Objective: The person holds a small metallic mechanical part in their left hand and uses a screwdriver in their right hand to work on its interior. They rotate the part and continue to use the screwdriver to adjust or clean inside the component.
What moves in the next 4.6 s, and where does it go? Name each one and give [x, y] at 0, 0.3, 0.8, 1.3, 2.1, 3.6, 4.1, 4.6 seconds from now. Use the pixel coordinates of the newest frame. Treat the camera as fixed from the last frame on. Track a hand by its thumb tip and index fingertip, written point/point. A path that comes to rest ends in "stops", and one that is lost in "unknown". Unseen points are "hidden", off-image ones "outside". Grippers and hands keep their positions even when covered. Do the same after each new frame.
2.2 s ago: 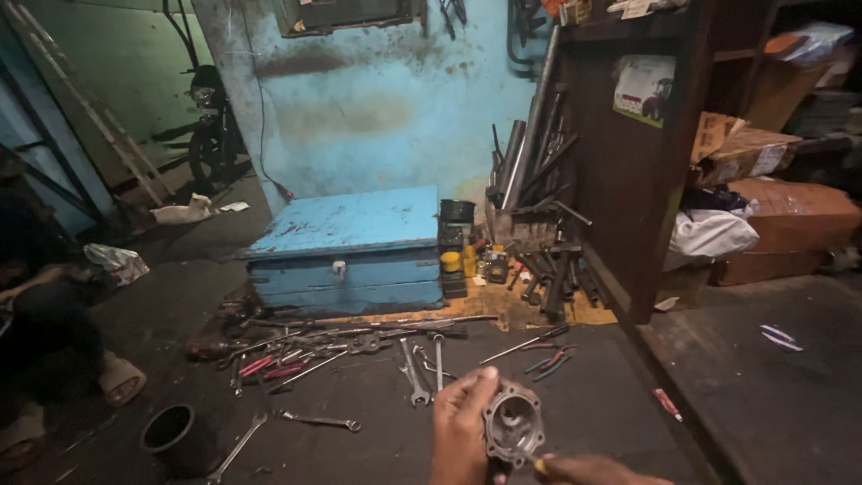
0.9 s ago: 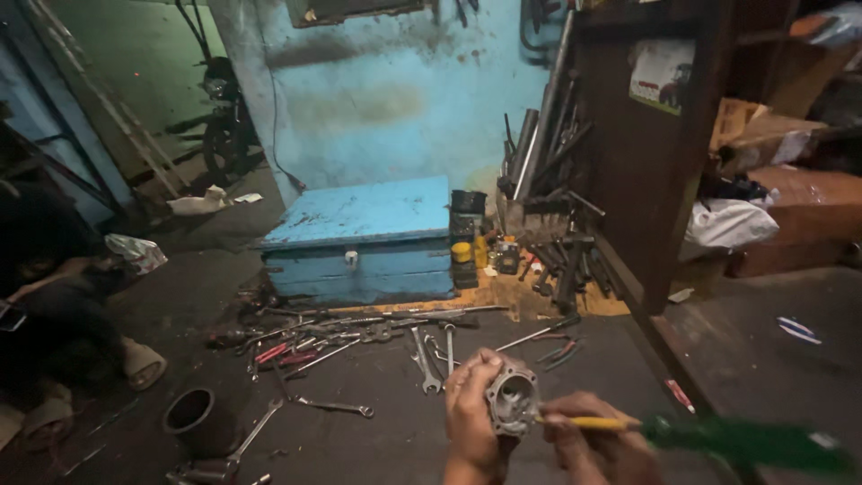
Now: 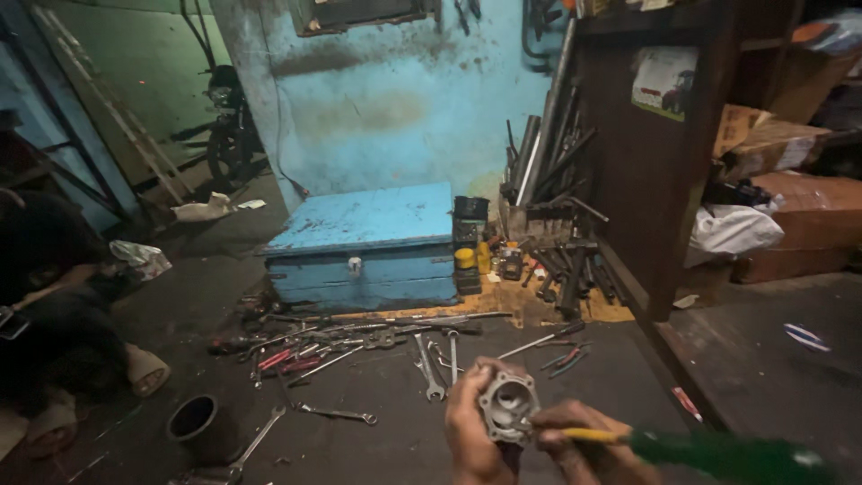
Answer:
round metal housing with bolt holes: [509, 407] [515, 410] [519, 416] [513, 408] [521, 423] [517, 417] [503, 406] [510, 414]
green-handled screwdriver with yellow shaft: [653, 445] [644, 475] [664, 461] [661, 439] outside [657, 472] outside outside
left hand: [475, 371]/[501, 371] [480, 373]/[508, 378] [490, 370]/[514, 375] [489, 371]/[516, 383] [488, 372]/[517, 384] [491, 376]/[518, 388] [476, 367]/[505, 373] [491, 372]/[517, 381]
right hand: [546, 429]/[541, 422] [590, 444]/[578, 439] [557, 433]/[554, 424] [567, 431]/[557, 420] [567, 462]/[559, 436] [549, 441]/[543, 434] [615, 462]/[598, 438] outside

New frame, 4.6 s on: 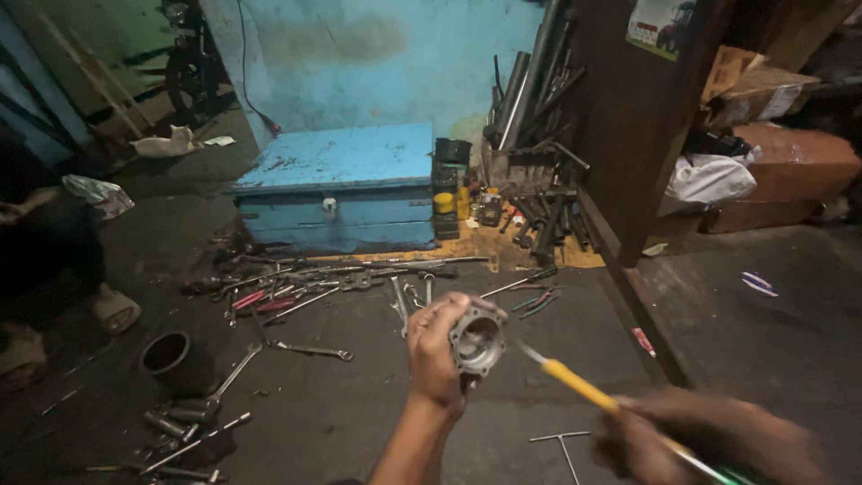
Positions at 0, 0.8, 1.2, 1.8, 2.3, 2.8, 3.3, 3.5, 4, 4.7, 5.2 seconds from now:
round metal housing with bolt holes: [477, 341] [484, 351] [491, 358] [480, 351] [469, 340] [475, 343] [487, 355] [488, 359] [511, 358] [522, 331] [514, 331]
green-handled screwdriver with yellow shaft: [660, 438] [631, 435] [636, 450] [592, 423] [561, 436] [554, 426] [553, 415] [544, 418] [554, 421] [573, 415] [549, 376]
left hand: [460, 301]/[485, 310] [464, 317]/[492, 323] [467, 324]/[493, 322] [455, 318]/[482, 314] [443, 298]/[477, 308] [442, 292]/[481, 307] [447, 295]/[491, 318] [450, 297]/[495, 323] [492, 311]/[522, 312] [491, 310]/[509, 298] [460, 301]/[487, 300]
right hand: [614, 408]/[616, 403] [600, 412]/[600, 414] [598, 419]/[604, 425] [554, 398]/[559, 407] [552, 426]/[555, 426] [544, 422]/[545, 412] [540, 413]/[543, 402] [526, 416]/[530, 402] [523, 399]/[533, 389] [538, 383]/[549, 381] [538, 388]/[551, 376]

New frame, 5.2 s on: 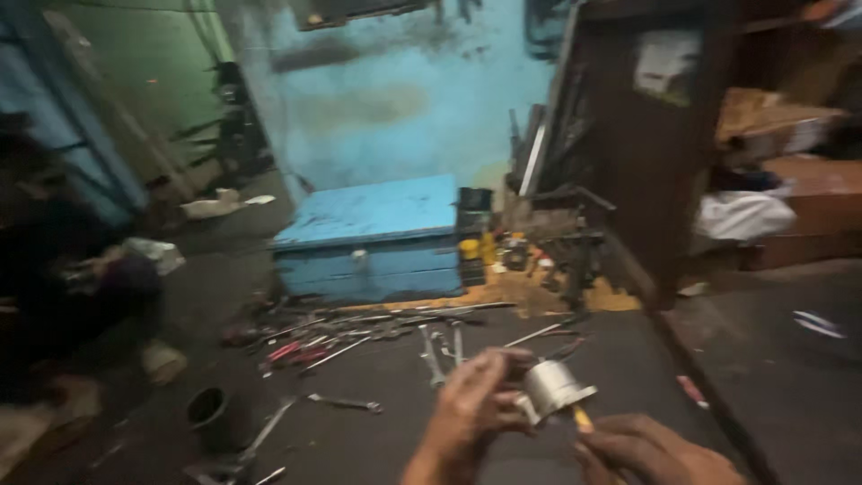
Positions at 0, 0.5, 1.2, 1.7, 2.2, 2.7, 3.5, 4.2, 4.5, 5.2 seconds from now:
round metal housing with bolt holes: [552, 391] [533, 398] [516, 411] [521, 423] [522, 423] [516, 416] [524, 420] [521, 430] [515, 423] [505, 423]
green-handled screwdriver with yellow shaft: [593, 438] [604, 473] outside outside outside outside outside outside outside outside
left hand: [496, 361]/[524, 358] [508, 359]/[522, 357] [485, 383]/[512, 379] [491, 391]/[512, 393] [485, 395]/[506, 392] [487, 385]/[498, 385] [496, 389]/[509, 390] [487, 398]/[502, 388] [483, 397]/[498, 391] [472, 395]/[482, 390]
right hand: [582, 450]/[594, 437] [588, 452]/[578, 421] [609, 451]/[581, 446] [644, 456]/[619, 455] [636, 479]/[618, 472] [589, 458]/[576, 457] [589, 469]/[575, 462] [598, 480]/[572, 464] [593, 471]/[567, 466] [576, 474]/[566, 467]

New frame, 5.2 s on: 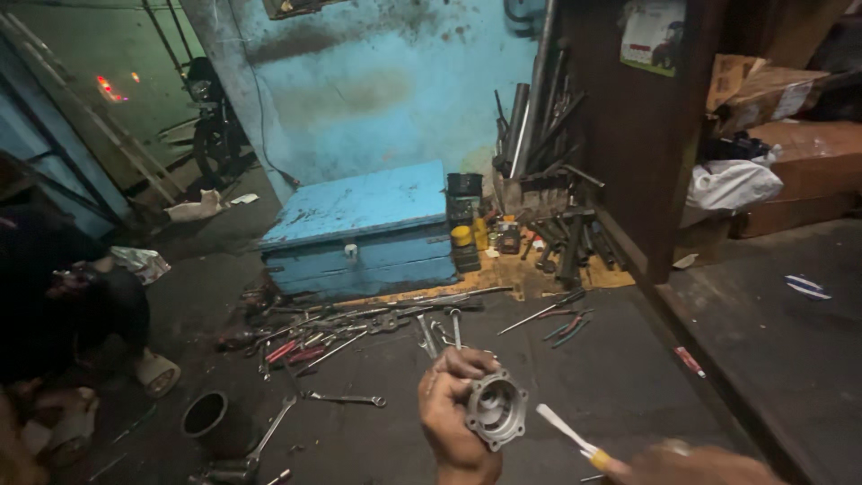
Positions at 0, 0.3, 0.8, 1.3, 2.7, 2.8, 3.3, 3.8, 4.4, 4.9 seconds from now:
round metal housing with bolt holes: [496, 410] [498, 408] [495, 412] [504, 415] [520, 417] [522, 418] [547, 424] [496, 401] [505, 406] [524, 418]
green-handled screwdriver with yellow shaft: [613, 467] [593, 476] [567, 464] [591, 476] [566, 448] [569, 449] [676, 405] [672, 421] [650, 470] outside
left hand: [461, 383]/[470, 377] [463, 380]/[475, 375] [460, 381]/[471, 378] [476, 390]/[482, 384] [506, 391]/[518, 396] [507, 393]/[518, 396] [550, 387]/[563, 390] [480, 362]/[492, 355] [494, 367]/[508, 361] [492, 349]/[535, 376]
right hand: [569, 455]/[559, 448] [564, 454]/[555, 457] [552, 454]/[548, 448] [569, 460]/[561, 455] [577, 440]/[567, 446] [580, 431]/[568, 428] [615, 389]/[598, 402] [579, 418]/[565, 400] [566, 437]/[553, 411] [599, 465]/[600, 457]

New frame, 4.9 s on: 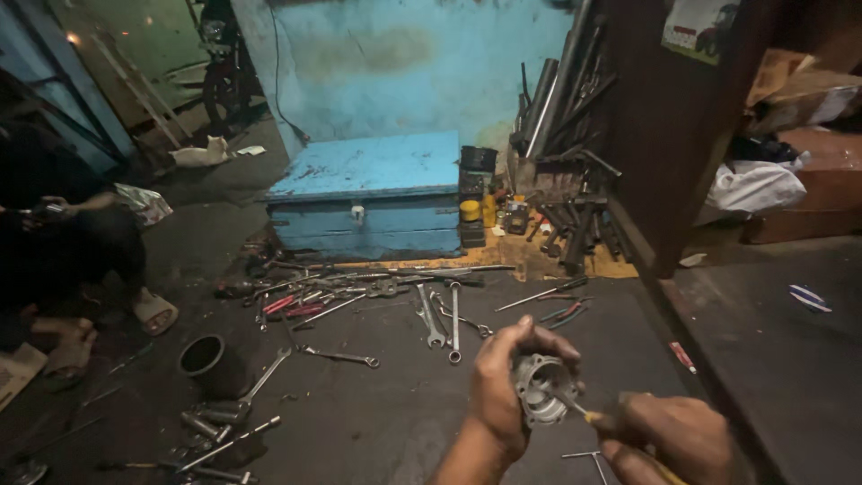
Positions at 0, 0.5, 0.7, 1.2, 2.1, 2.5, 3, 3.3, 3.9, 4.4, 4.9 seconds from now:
round metal housing with bolt holes: [544, 388] [536, 382] [500, 339] [516, 319] [529, 353] [554, 378] [551, 380] [547, 381] [535, 382] [533, 380] [543, 382]
green-handled screwdriver with yellow shaft: [660, 469] [740, 386] [796, 375] [788, 401] [697, 457] [693, 443] [659, 453] [679, 453] [654, 458] [634, 457] [593, 422]
left hand: [518, 317]/[560, 349] [494, 310]/[550, 348] [459, 297]/[506, 306] [491, 314]/[522, 307] [492, 319]/[532, 309] [525, 356]/[566, 349] [525, 355]/[565, 350] [516, 361]/[558, 356] [510, 358]/[545, 361] [504, 360]/[537, 359] [517, 370]/[547, 360]
right hand: [611, 443]/[614, 435] [642, 379]/[631, 386] [693, 358]/[678, 355] [665, 369]/[651, 360] [620, 410]/[593, 389] [624, 408]/[600, 399] [596, 417]/[593, 420] [658, 450]/[643, 446] [602, 424]/[595, 422] [584, 423]/[573, 413] [604, 429]/[592, 416]

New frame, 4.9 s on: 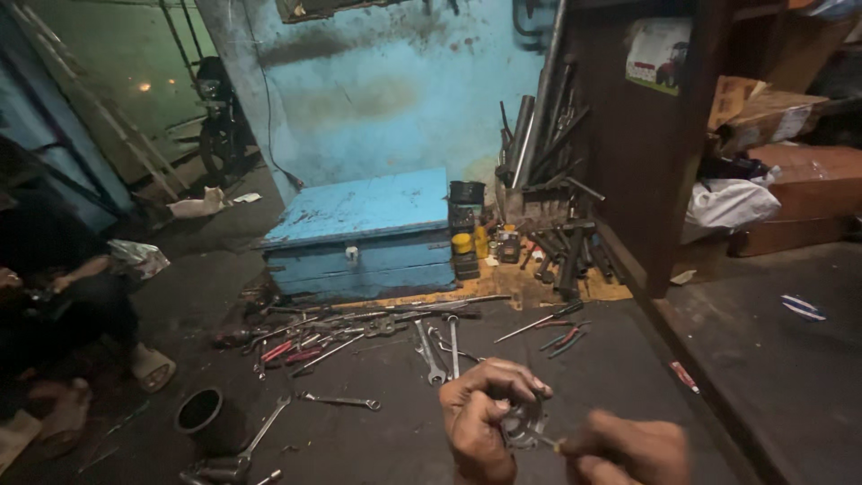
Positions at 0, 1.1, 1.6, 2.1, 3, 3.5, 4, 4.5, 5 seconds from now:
round metal housing with bolt holes: [523, 420] [518, 420] [530, 424] [530, 427] [526, 429] [507, 411] [516, 419] [513, 447] [516, 423]
green-handled screwdriver with yellow shaft: [579, 455] [616, 469] [579, 484] outside [680, 446] [696, 381] [607, 421] [551, 434] [606, 412]
left hand: [496, 409]/[526, 398] [489, 393]/[503, 334] [509, 390]/[520, 342] [513, 398]/[524, 349] [507, 386]/[521, 347] [478, 369]/[498, 345] [492, 358]/[522, 366] [501, 363]/[533, 385] [483, 355]/[530, 371]
right hand: [590, 462]/[578, 450] [606, 467]/[604, 468] [564, 478]/[568, 473] outside/[578, 477] [601, 432]/[580, 439] [633, 378]/[618, 409] [552, 438]/[539, 422] [531, 446]/[515, 421] [571, 422]/[575, 429]

